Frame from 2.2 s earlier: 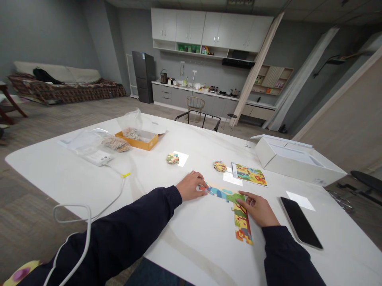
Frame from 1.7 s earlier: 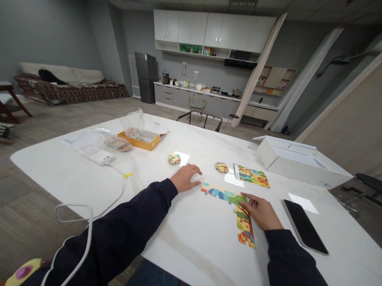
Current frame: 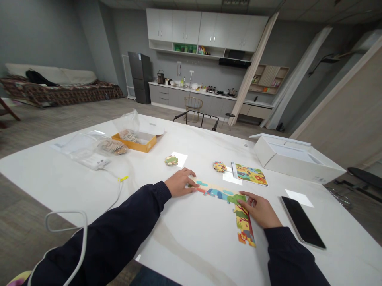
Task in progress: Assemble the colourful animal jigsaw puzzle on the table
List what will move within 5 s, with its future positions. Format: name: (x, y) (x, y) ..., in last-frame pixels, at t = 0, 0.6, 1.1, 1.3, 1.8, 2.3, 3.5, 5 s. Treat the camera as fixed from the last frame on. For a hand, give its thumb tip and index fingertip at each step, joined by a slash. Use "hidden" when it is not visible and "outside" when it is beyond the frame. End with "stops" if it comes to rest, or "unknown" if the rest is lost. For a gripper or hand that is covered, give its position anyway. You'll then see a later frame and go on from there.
green treetop corner puzzle piece: (171, 160) (171, 160) (171, 160) (171, 160) (171, 160) (179, 166) (185, 182) (184, 183)
yellow animal edge puzzle piece: hidden hidden hidden hidden hidden hidden (170, 160) (172, 180)
left hand: (196, 190)/(199, 188) (196, 189)/(199, 188) (197, 191)/(200, 190) (196, 191)/(200, 189) (174, 163)/(171, 156) (179, 171)/(182, 163) (184, 186)/(189, 185) (174, 184)/(179, 180)

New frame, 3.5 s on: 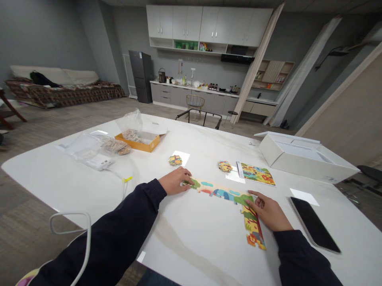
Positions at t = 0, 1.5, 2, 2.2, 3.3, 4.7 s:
yellow animal edge puzzle piece: (175, 160) (178, 180) (176, 175) (177, 176) (175, 183) (185, 201)
left hand: (190, 187)/(195, 185) (179, 184)/(183, 180) (175, 180)/(178, 168) (175, 182)/(178, 168) (170, 190)/(173, 178) (180, 208)/(179, 195)

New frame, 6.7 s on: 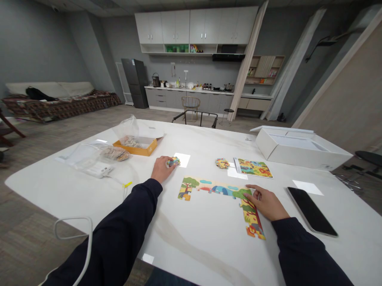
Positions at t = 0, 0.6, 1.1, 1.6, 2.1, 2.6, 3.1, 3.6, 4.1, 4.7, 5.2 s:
grey and teal puzzle piece: (173, 161) (179, 209) (180, 210) stops
teal and orange corner puzzle piece: hidden (174, 162) (174, 162) (174, 162) (173, 160) (175, 162) (177, 228) (177, 231) stops
teal and green puzzle piece: hidden hidden hidden hidden hidden hidden (173, 163) (173, 163) (173, 161) (173, 161) (193, 178)
left hand: (175, 165)/(173, 162) (179, 217)/(183, 209) (178, 215)/(185, 211) (180, 209)/(184, 204) (178, 163)/(172, 159) (180, 166)/(177, 158) (179, 237)/(182, 226) (179, 238)/(181, 229) (175, 164)/(174, 158) (176, 164)/(170, 160) (194, 184)/(190, 169)

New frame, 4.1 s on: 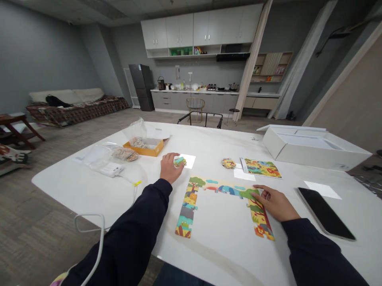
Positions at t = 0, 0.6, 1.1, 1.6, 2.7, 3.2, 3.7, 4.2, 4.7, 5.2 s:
teal and green puzzle piece: (179, 161) (179, 161) (199, 178) (199, 178) (199, 230) stops
left hand: (181, 164)/(180, 158) (182, 164)/(177, 160) (200, 183)/(196, 168) (200, 184)/(197, 169) (198, 241)/(198, 227) (197, 240)/(198, 225) (192, 234)/(194, 226) (192, 230)/(194, 232) (178, 229)/(191, 223) (179, 224)/(190, 227)

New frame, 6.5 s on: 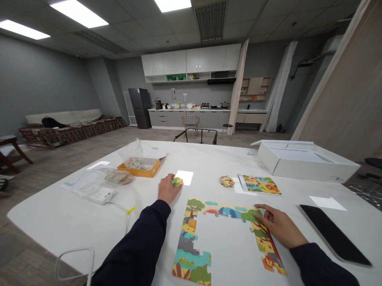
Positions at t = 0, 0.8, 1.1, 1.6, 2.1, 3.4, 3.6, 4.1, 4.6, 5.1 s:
green and yellow tree puzzle piece: (177, 181) (224, 277) (220, 276) stops
yellow edge puzzle piece: hidden (180, 184) (180, 184) (180, 184) (180, 184) (185, 183) (232, 257) (238, 278) stops
left hand: (180, 184)/(175, 177) outside/(225, 276) outside/(221, 274) outside/(223, 284) outside/(221, 268) (188, 190)/(184, 181) (230, 268)/(228, 257) outside/(238, 283) outside (182, 187)/(179, 177)

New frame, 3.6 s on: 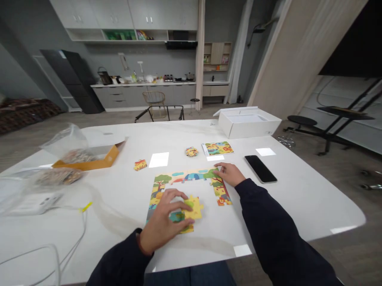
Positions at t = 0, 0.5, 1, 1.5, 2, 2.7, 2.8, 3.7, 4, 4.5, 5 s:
yellow edge puzzle piece: (194, 208) (201, 220) stops
red and yellow corner puzzle piece: (140, 164) (140, 164) (140, 164) (138, 165) (140, 164) (221, 219) (223, 220) (235, 218) (235, 219) (221, 214) (219, 217)
left hand: (192, 216)/(190, 210) (202, 234)/(199, 223) (197, 230)/(198, 226) (145, 167)/(140, 158) (143, 166)/(136, 160) (221, 229)/(219, 218) (216, 228)/(220, 220) (228, 227)/(236, 219) (227, 226)/(235, 217) (211, 222)/(216, 207) (210, 224)/(214, 210)

